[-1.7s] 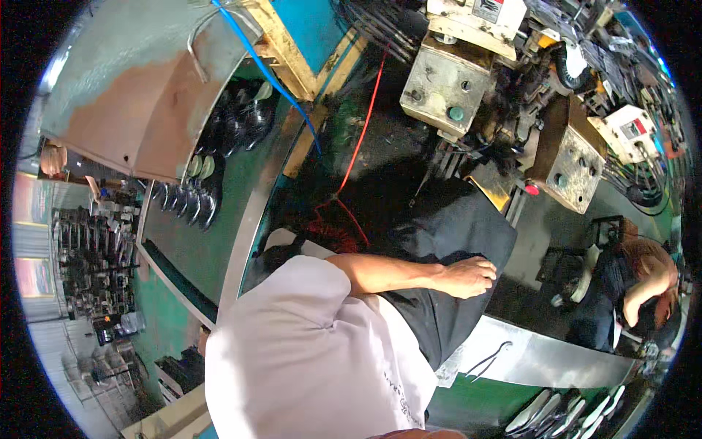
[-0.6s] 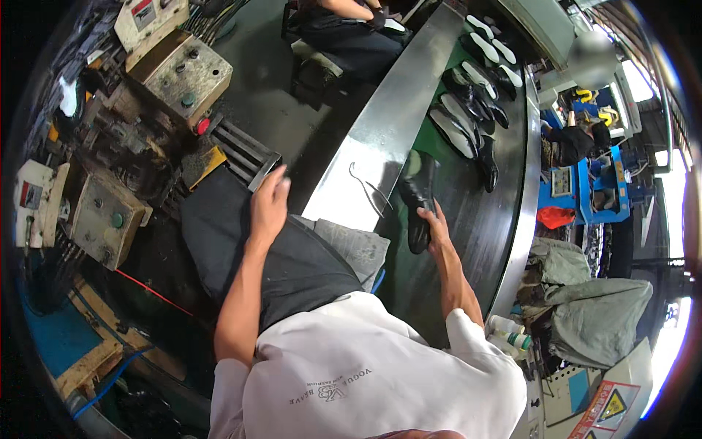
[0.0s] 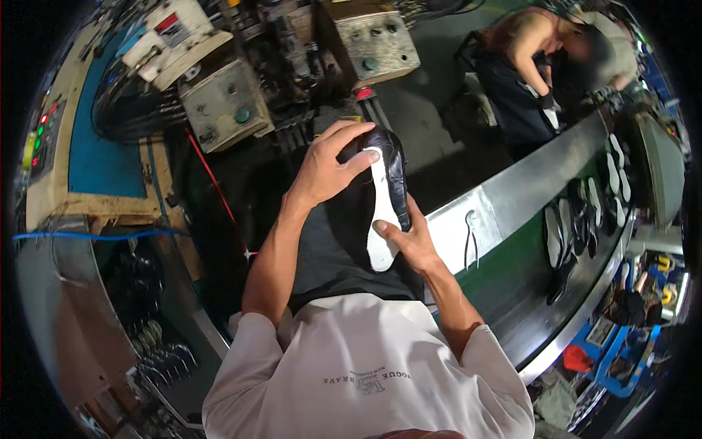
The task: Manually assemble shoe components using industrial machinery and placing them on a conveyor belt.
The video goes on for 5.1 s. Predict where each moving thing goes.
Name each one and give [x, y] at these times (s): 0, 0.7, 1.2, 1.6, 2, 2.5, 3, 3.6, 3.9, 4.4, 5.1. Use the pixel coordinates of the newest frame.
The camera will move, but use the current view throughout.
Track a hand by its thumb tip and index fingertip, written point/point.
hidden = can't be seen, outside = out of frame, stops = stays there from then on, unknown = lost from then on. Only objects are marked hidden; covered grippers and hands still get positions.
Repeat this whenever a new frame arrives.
black leather shoe on green last with white insole: [384, 198] [368, 164] [370, 195] [372, 195] [372, 190] [372, 213] [371, 216] [379, 222] stops
left hand: [370, 151]/[370, 126] [334, 196]/[348, 140] [382, 222]/[382, 158] [382, 218]/[386, 176] [383, 212]/[387, 176] [345, 147]/[374, 146] [355, 155]/[374, 151] [369, 168]/[377, 148] [372, 172]/[379, 151] [374, 185]/[367, 148] [363, 168]/[371, 151]
right hand: [378, 224]/[395, 193] [378, 202]/[404, 139] [365, 208]/[392, 162] [363, 211]/[392, 165] [364, 205]/[393, 164] [377, 227]/[391, 181] [366, 158]/[358, 142] [373, 159]/[366, 151] [373, 159]/[364, 154] [370, 157]/[361, 153] [367, 156]/[358, 155]

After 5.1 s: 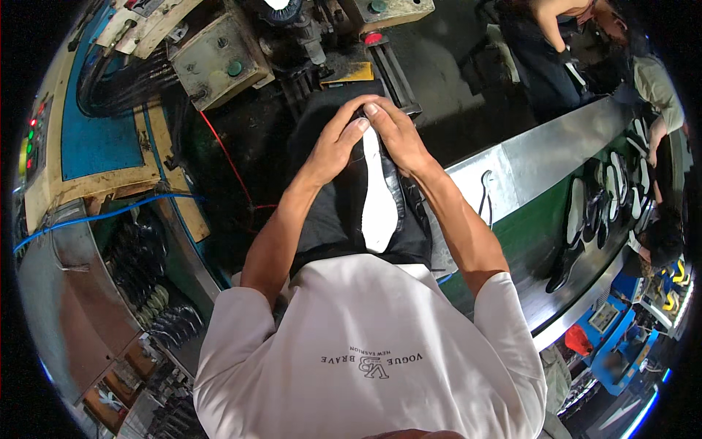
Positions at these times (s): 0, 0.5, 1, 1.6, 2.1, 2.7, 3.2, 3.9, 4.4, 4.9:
black leather shoe on green last with white insole: [381, 183] [377, 181] [371, 178] [381, 82] outside outside outside hidden hidden hidden
black leather shoe on green last with white insole: [280, 8] [280, 8] [280, 8] [280, 8] outside [226, 170] [235, 122] [263, 84] [260, 99] [273, 129]
left hand: [364, 121]/[375, 101] [375, 107]/[387, 101] [356, 111]/[364, 102] [237, 16]/[244, 16] [203, 20]/outside [219, 190]/[243, 170] [217, 141]/[260, 119] [256, 99]/[249, 88] [258, 117]/[269, 98] [273, 139]/[268, 124]
right hand: [369, 107]/[359, 106] [383, 109]/[370, 103] [358, 157]/[379, 122] [387, 156]/[377, 114] outside [264, 13]/outside [273, 12]/outside outside [244, 63]/[263, 36] [298, 136]/[305, 111]

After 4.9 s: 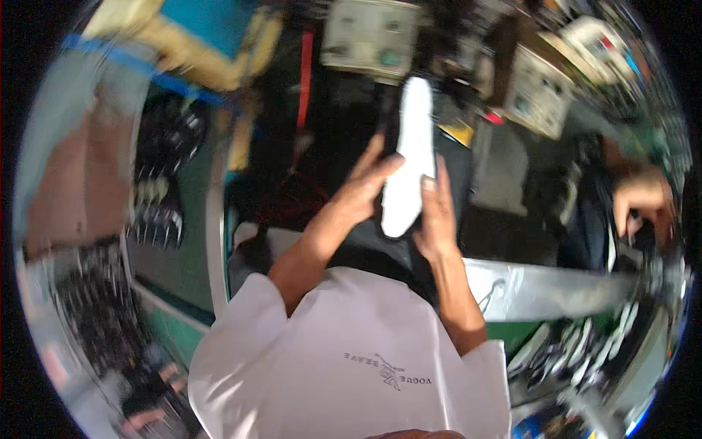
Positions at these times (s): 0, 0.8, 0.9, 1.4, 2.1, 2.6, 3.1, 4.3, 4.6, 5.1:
black leather shoe on green last with white insole: [409, 156] [271, 199] [233, 204] [185, 197] hidden hidden hidden hidden hidden hidden
black leather shoe on green last with white insole: [512, 391] [512, 391] [512, 391] [512, 391] [512, 391] [512, 391] [522, 400] [512, 273] [499, 229] [446, 228]
left hand: [400, 162]/[393, 137] [273, 209]/[255, 197] [243, 205]/[210, 194] [205, 221]/[197, 195] [433, 182]/[431, 178] [420, 174]/[431, 164] [405, 158]/[413, 147] [490, 301]/[526, 291] [481, 276]/[510, 245] [476, 165]/[488, 157]
right hand: [425, 180]/[433, 157] [333, 212]/[329, 204] [350, 213]/[341, 204] [357, 207]/[353, 202] [527, 317]/[532, 308] [428, 393]/[433, 398] [454, 379]/[451, 389] [469, 310]/[471, 284] [466, 293]/[467, 262] [451, 275]/[450, 249]

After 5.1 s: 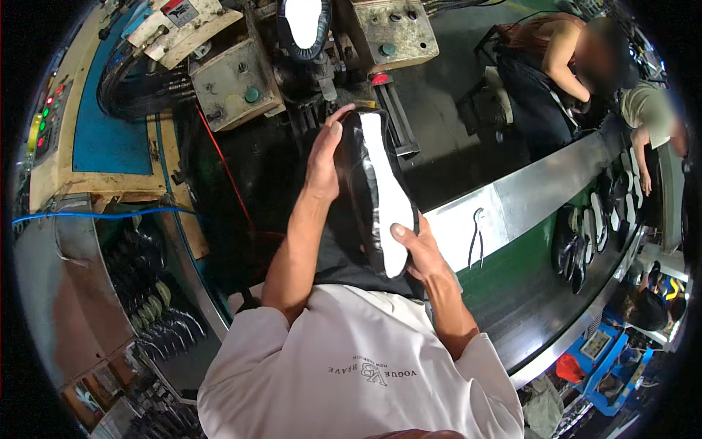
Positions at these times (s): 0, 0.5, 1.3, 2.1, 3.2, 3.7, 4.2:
black leather shoe on green last with white insole: [380, 192] [375, 186] [372, 188] [372, 190] [381, 212] [381, 217] [376, 215]
left hand: [339, 123]/[353, 108] [342, 137]/[349, 112] [384, 214]/[384, 144] [337, 124]/[368, 111] [369, 150]/[389, 141] [381, 171]/[385, 139] [359, 157]/[375, 138]
right hand: [393, 227]/[388, 206] [373, 229]/[392, 190] [370, 201]/[394, 156] [369, 243]/[387, 188] [380, 155]/[373, 145] [380, 150]/[369, 143] [372, 150]/[361, 145]

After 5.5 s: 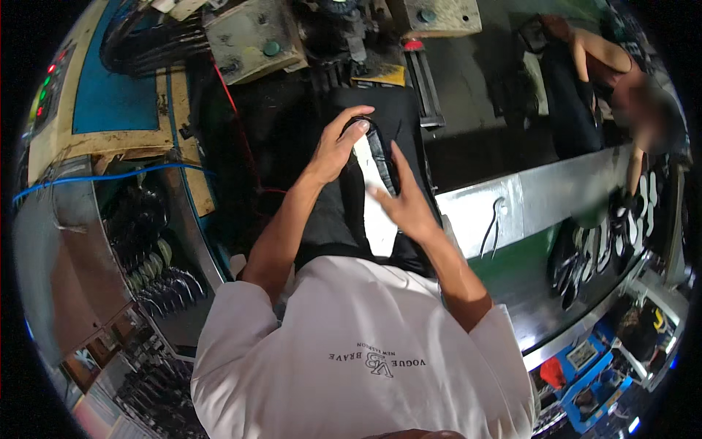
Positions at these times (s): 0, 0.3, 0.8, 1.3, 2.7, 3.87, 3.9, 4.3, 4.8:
black leather shoe on green last with white insole: [338, 4] [338, 4] outside [221, 63] [234, 55] [202, 102] [190, 129] [190, 315] [212, 364]
black leather shoe on green last with white insole: [373, 189] [363, 148] outside outside outside outside outside hidden hidden
left hand: [364, 125]/[371, 115] [336, 101]/[346, 99] outside [235, 117]/[244, 91] [313, 156]/[297, 111] [328, 170]/[290, 131] [323, 169]/[284, 131] [233, 272]/[208, 279] [242, 339]/[222, 331]
right hand: [370, 190]/[393, 146] [377, 219]/[360, 182] [433, 82]/[428, 30] outside outside outside outside [366, 112]/[358, 96] [376, 89]/[371, 84]

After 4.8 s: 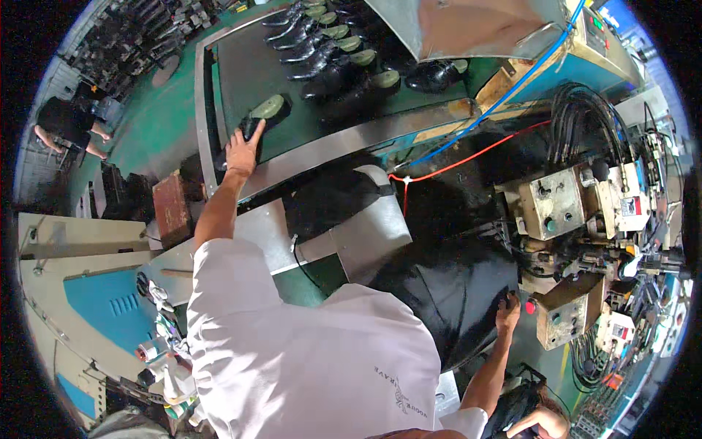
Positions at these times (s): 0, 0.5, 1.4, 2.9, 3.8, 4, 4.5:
black leather shoe on green last with white insole: [258, 119] [268, 80] [457, 169] stops
black leather shoe on green last with white insole: hidden hidden hidden [355, 431] [501, 358] [504, 343] [519, 341]
left hand: [247, 146]/[263, 120] [237, 114]/[262, 88] [327, 221]/[338, 178] [496, 305]/[507, 311] [531, 343]/[541, 341] [537, 319]/[550, 322] [539, 320]/[553, 332]
right hand: [508, 298]/[508, 292] [505, 313]/[507, 308] [491, 314]/[497, 307] [360, 429]/outside [486, 361]/[490, 359] [485, 349]/[496, 345] [486, 353]/[514, 353]

